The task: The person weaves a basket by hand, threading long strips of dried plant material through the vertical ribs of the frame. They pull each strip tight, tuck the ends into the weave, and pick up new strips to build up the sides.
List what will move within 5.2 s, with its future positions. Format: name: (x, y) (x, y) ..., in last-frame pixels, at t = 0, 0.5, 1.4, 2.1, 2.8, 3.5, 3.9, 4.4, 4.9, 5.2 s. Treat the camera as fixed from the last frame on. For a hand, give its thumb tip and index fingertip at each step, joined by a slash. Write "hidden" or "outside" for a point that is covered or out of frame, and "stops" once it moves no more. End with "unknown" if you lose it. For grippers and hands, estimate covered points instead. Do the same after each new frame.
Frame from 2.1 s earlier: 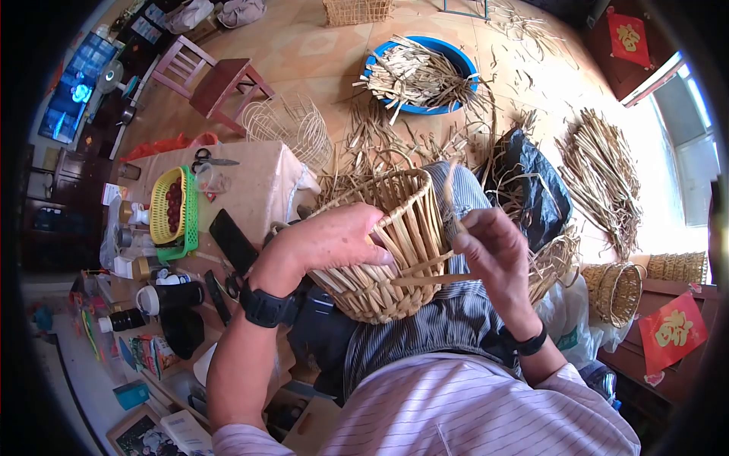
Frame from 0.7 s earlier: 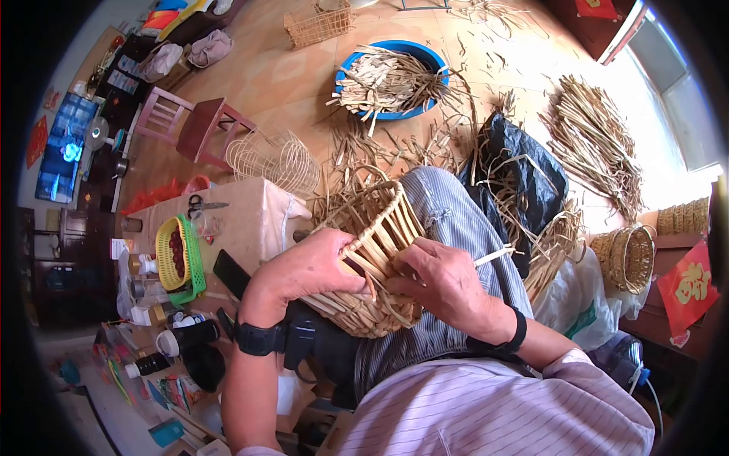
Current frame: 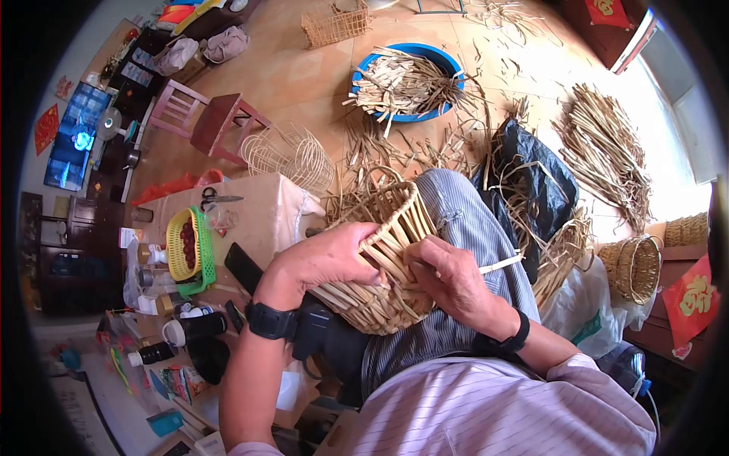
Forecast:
tan dried plant strip: (384, 277) (399, 263) (400, 261) (397, 265) (397, 267) (403, 267) (406, 280) (411, 271) (397, 264) (396, 263)
left hand: (386, 286)/(396, 253) (399, 278)/(398, 256) (400, 276)/(400, 252) (392, 282)/(396, 251) (392, 283)/(397, 249) (389, 282)/(402, 253) (384, 281)/(400, 251) (390, 282)/(398, 254) stops
right hand: (415, 268)/(411, 260) (412, 273)/(408, 257) (414, 272)/(407, 261) (420, 277)/(405, 258) (412, 279)/(405, 260) (413, 276)/(406, 262) (419, 283)/(414, 267) (420, 282)/(416, 266) (413, 292)/(416, 271) (410, 294)/(416, 272)

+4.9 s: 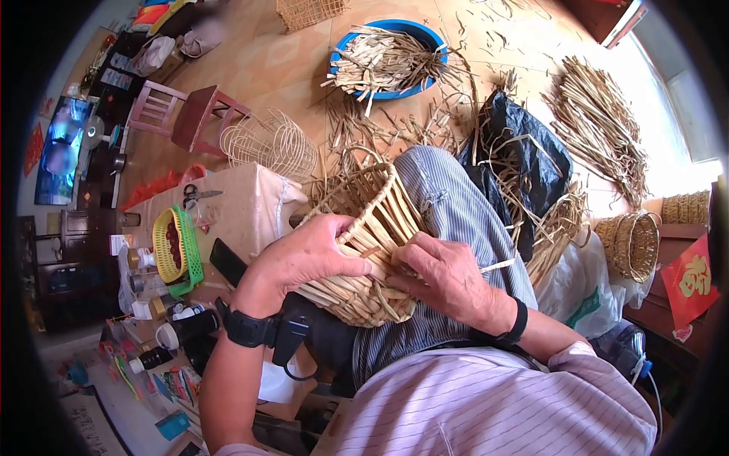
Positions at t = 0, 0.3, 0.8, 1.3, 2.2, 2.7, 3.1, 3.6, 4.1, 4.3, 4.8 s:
partly woven straw basket: (359, 246) (358, 246) (357, 247) (357, 247) (358, 248) (362, 243) (363, 243) (364, 244) (346, 254) stops
left hand: (374, 269)/(378, 244) (372, 271)/(376, 246) (371, 262)/(365, 247) (379, 255)/(371, 246) (377, 264)/(374, 249) (373, 272)/(377, 248) (375, 274)/(380, 238) (376, 275)/(381, 242) (367, 281)/(362, 257) (362, 274)/(358, 258) (358, 255)/(354, 244)
right hand: (396, 282)/(397, 260) (392, 284)/(397, 261) (396, 275)/(399, 259) (398, 272)/(391, 258) (398, 266)/(388, 252) (395, 276)/(387, 257) (400, 272)/(390, 255) (391, 283)/(392, 261) (395, 278)/(400, 269) stops

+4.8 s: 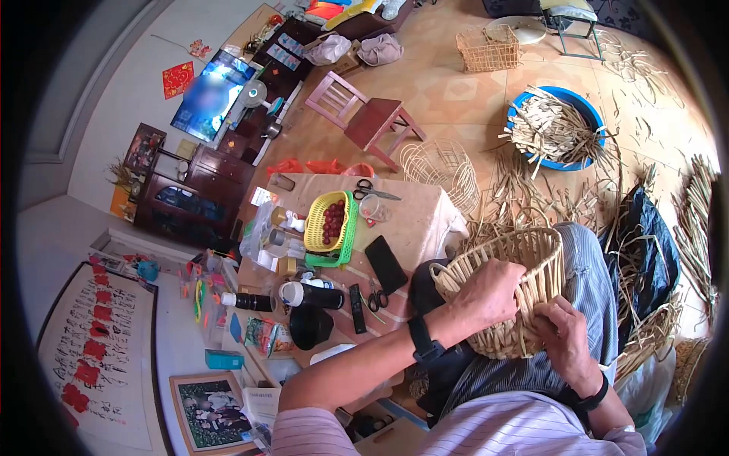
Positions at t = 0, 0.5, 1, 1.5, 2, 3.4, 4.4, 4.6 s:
tan dried plant strip: hidden hidden hidden hidden (548, 302) (582, 290) (550, 303) (546, 303)
left hand: (518, 293)/(516, 284) (527, 306)/(519, 287) (526, 306)/(519, 289) (527, 308)/(529, 296) (532, 309)/(530, 294) (529, 306)/(526, 298) (532, 302)/(528, 296) (530, 302)/(526, 291)
right hand: (538, 322)/(537, 311) (534, 319)/(540, 310) (541, 312)/(541, 307) (538, 317)/(539, 306) (554, 307)/(557, 309) (618, 260)/(613, 279) (549, 313)/(555, 299) (548, 310)/(554, 298)

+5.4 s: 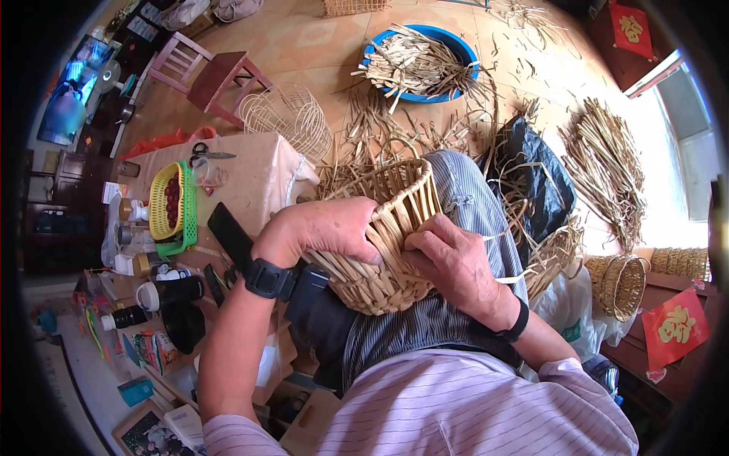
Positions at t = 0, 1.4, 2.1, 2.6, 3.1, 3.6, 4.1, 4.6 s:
partly woven straw basket: (375, 237) (394, 224) (395, 223) (401, 219) (401, 219) (401, 219) (389, 230) (384, 233)
tan dried plant strip: (484, 238) (381, 272) (381, 279) (354, 325) (426, 312) (496, 276) (446, 264) (414, 277)
pale dried plant strip: (507, 279) (507, 279) (507, 279) (507, 279) (507, 279) (479, 286) (452, 292) (426, 296)
left hand: (376, 264)/(384, 245) (371, 291)/(364, 284) (367, 291)/(363, 282) (335, 340)/(325, 323) (360, 309)/(366, 301) (362, 235)/(352, 198) (380, 241)/(370, 219) (377, 245)/(372, 226)
right hand: (410, 259)/(411, 246) (414, 261)/(417, 247) (429, 253)/(432, 237) (369, 319)/(366, 292) (446, 310)/(431, 276) (526, 250)/(522, 231) (457, 262)/(451, 243) (429, 284)/(431, 272)

